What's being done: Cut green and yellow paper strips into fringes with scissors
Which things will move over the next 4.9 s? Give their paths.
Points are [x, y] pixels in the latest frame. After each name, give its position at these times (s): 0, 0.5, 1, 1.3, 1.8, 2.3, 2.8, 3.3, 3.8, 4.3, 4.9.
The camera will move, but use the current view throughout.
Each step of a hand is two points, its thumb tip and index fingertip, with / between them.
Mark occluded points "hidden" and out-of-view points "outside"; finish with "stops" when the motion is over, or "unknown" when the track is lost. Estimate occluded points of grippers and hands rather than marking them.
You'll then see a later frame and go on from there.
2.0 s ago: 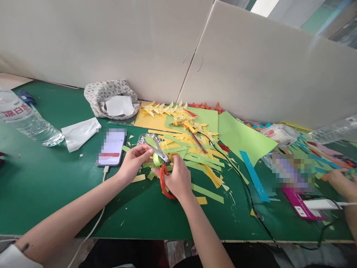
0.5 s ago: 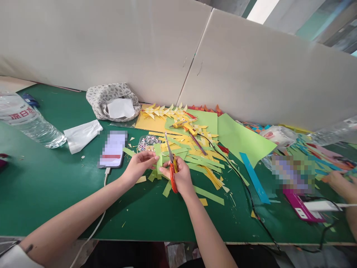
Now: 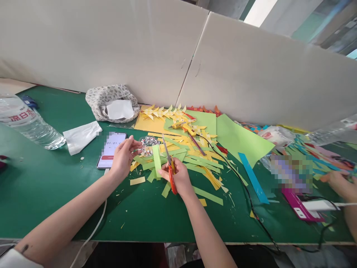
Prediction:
red and yellow handled scissors: [170, 163] [176, 160] [174, 162] [174, 162] [173, 162] [180, 157] [179, 157] [179, 158] [179, 158] [186, 156] [184, 156]
light green paper strip: [157, 162] [161, 158] [157, 160] [158, 160] [156, 157] [163, 152] [163, 153] [164, 153] [162, 153] [166, 166] [159, 157]
left hand: [137, 139]/[140, 145] [158, 157]/[158, 155] [156, 154]/[156, 157] [155, 154]/[156, 157] [154, 152]/[154, 154] [162, 169]/[157, 161] [161, 167]/[157, 161] [160, 163]/[157, 158] [161, 161]/[159, 160] [162, 174]/[158, 174] [156, 155]/[156, 155]
right hand: [160, 172]/[166, 168] [163, 168]/[170, 165] [161, 169]/[168, 166] [161, 170]/[169, 166] [161, 171]/[168, 166] [163, 166]/[172, 163] [163, 167]/[172, 163] [163, 166]/[172, 163] [163, 167]/[172, 163] [169, 162]/[178, 161] [167, 163]/[175, 162]

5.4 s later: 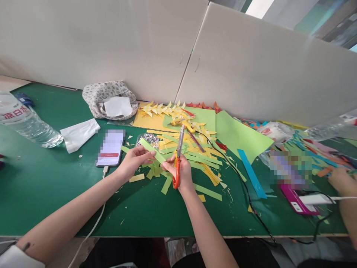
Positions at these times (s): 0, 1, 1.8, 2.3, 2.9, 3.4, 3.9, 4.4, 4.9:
red and yellow handled scissors: [178, 156] [168, 160] [166, 160] [166, 161] [166, 161] [166, 161] [165, 161] [166, 162] [170, 159]
light green paper strip: [153, 151] [143, 142] [145, 143] [145, 142] [144, 141] [144, 140] [146, 142] [146, 142] [153, 147]
left hand: [155, 153]/[154, 154] [153, 149]/[150, 151] [152, 152]/[151, 152] [153, 151]/[152, 153] [152, 149]/[152, 152] [152, 149]/[151, 152] [155, 153]/[153, 155] [155, 154]/[156, 155] [160, 159]/[157, 162]
right hand: [163, 163]/[171, 160] [162, 164]/[171, 158] [161, 167]/[168, 160] [161, 167]/[170, 166] [160, 167]/[170, 167] [161, 166]/[169, 167] [159, 167]/[167, 159] [158, 168]/[171, 168] [160, 165]/[168, 164]

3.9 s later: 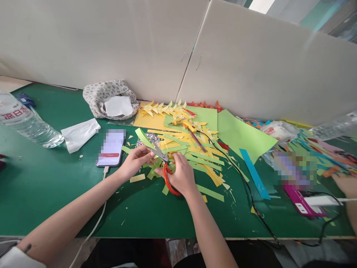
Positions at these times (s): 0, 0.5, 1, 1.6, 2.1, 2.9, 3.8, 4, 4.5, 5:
red and yellow handled scissors: [166, 161] [166, 162] [171, 159] [175, 156] [175, 156] [171, 159] [170, 160] [168, 160] stops
light green paper strip: [147, 142] [147, 142] [154, 148] [156, 149] [157, 150] [154, 155] [151, 150] stops
left hand: [155, 153]/[154, 156] [156, 155]/[157, 156] [160, 159]/[158, 162] [162, 161]/[160, 163] [161, 159]/[159, 162] [150, 145]/[151, 150] [154, 153]/[151, 154] stops
right hand: [160, 168]/[168, 159] [159, 169]/[172, 168] [161, 165]/[169, 164] [162, 165]/[169, 162] [163, 165]/[170, 162] [161, 169]/[168, 165] [161, 166]/[170, 160] [160, 168]/[171, 160] [159, 168]/[171, 165] [160, 168]/[172, 168]

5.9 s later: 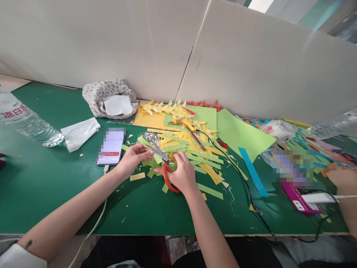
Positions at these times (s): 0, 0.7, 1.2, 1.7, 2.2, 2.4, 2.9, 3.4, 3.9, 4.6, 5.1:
red and yellow handled scissors: [167, 160] [169, 160] [170, 158] [173, 163] [198, 154] [180, 158] [197, 150] [183, 150] [177, 153] [182, 150] [176, 151]
light green paper strip: [151, 149] [157, 154] [158, 155] [159, 166] hidden hidden hidden hidden hidden hidden hidden
light green paper strip: hidden hidden hidden hidden hidden hidden hidden [166, 176] [162, 166] [167, 160] [163, 160]
left hand: [154, 152]/[151, 151] [160, 159]/[157, 158] [155, 150]/[155, 151] [138, 151]/[140, 154] [158, 163]/[164, 157] [155, 164]/[160, 164] [156, 162]/[162, 160] [166, 168]/[166, 167] [166, 169]/[161, 173] [162, 171]/[156, 177] [159, 169]/[157, 162]
right hand: [160, 167]/[171, 163] [160, 167]/[167, 162] [161, 167]/[167, 163] [168, 170]/[172, 166] [189, 163]/[194, 158] [178, 167]/[184, 160] [188, 154]/[196, 150] [169, 159]/[178, 156] [162, 161]/[172, 157] [166, 159]/[176, 156] [161, 160]/[171, 157]

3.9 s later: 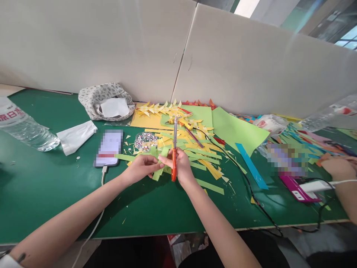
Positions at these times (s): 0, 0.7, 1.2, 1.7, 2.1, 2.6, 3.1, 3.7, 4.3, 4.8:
light green paper strip: [161, 163] [165, 157] [161, 157] [159, 156] [159, 155] [157, 154] [158, 154] [158, 154] stops
left hand: [165, 165]/[161, 170] [161, 168]/[155, 174] [158, 165]/[155, 160] [152, 159]/[151, 157] [155, 165]/[151, 159] [156, 167]/[151, 161] [154, 163]/[151, 159] [155, 164]/[152, 159] [156, 166]/[152, 159] [157, 170]/[155, 164]
right hand: [161, 158]/[171, 154] [164, 155]/[174, 152] [159, 157]/[170, 154] [157, 160]/[167, 156] [157, 159]/[167, 156] [156, 162]/[165, 157] stops

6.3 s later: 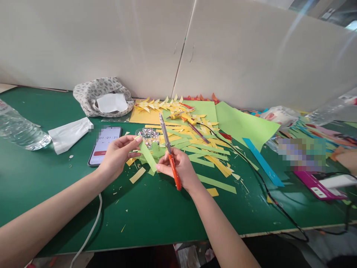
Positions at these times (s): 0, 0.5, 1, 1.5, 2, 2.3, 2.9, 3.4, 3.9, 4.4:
red and yellow handled scissors: [170, 151] [172, 149] [177, 147] [185, 143] [191, 142] [192, 142] [193, 142] [185, 143] [184, 146] [172, 155]
light green paper strip: [148, 156] [148, 154] [148, 152] [156, 167] [164, 160] [164, 160] [164, 160] [159, 168] [156, 155] [156, 155]
left hand: [142, 139]/[141, 141] [139, 136]/[139, 140] [152, 156]/[152, 154] [154, 157]/[159, 152] [160, 174]/[158, 165] [160, 174]/[158, 163] [160, 176]/[159, 164] [160, 168]/[159, 169] [157, 156]/[155, 158] [158, 158]/[156, 159]
right hand: [158, 169]/[165, 160] [160, 168]/[167, 159] [160, 159]/[171, 154] [165, 155]/[176, 151] [171, 148]/[182, 148] [173, 147]/[183, 148] [172, 147]/[183, 148] [166, 154]/[177, 151] [166, 154]/[176, 152] [161, 168]/[171, 159]

